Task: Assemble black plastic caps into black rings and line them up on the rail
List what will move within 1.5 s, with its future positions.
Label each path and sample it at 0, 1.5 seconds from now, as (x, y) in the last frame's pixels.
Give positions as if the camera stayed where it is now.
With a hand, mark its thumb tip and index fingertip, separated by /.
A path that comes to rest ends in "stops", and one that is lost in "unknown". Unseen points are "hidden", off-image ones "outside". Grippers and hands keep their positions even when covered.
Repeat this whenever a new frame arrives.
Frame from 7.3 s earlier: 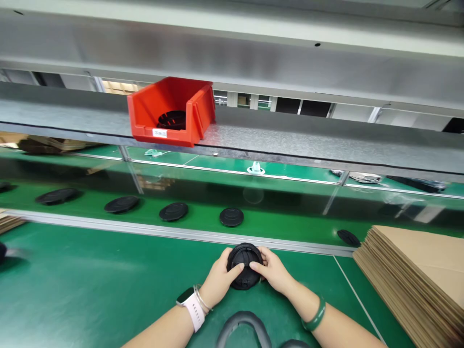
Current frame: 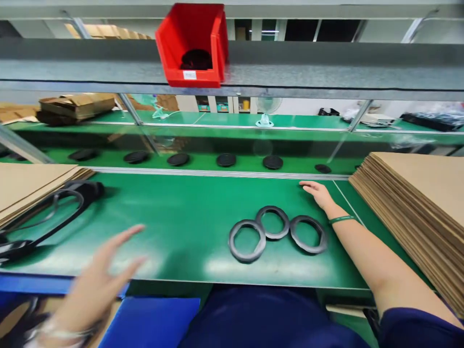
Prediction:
black plastic ring: (273, 222) (254, 200)
dark plastic ring: (247, 241) (245, 226)
dark plastic ring: (308, 234) (274, 218)
right hand: (301, 185)/(299, 183) (262, 213)/(257, 198)

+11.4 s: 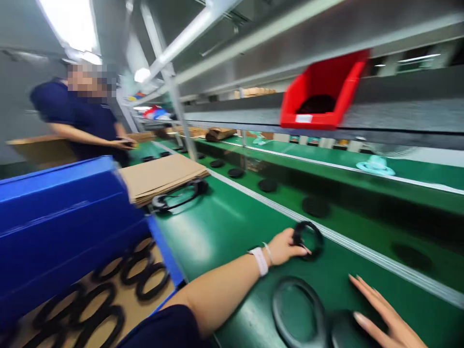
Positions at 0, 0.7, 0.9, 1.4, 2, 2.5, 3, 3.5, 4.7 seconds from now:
black plastic ring: (307, 240) (350, 247) (350, 248) (350, 256) (342, 249) (343, 249) stops
black plastic cap: hidden (410, 249) (407, 250) (401, 247) (347, 250) (347, 251) stops
left hand: (310, 255)/(302, 243) (338, 240)/(340, 243) (338, 240)/(341, 244) (348, 273)/(343, 253) (343, 268)/(333, 247) (344, 269)/(334, 248) (343, 270)/(333, 249) (342, 270)/(331, 248) (338, 269)/(331, 247)
right hand: (359, 315)/(352, 281) (412, 258)/(407, 246) (407, 251)/(405, 245) (402, 245)/(399, 243) (350, 253)/(345, 252) (350, 255)/(345, 253) (350, 254)/(345, 253) (344, 253)/(344, 254) (344, 255)/(343, 254)

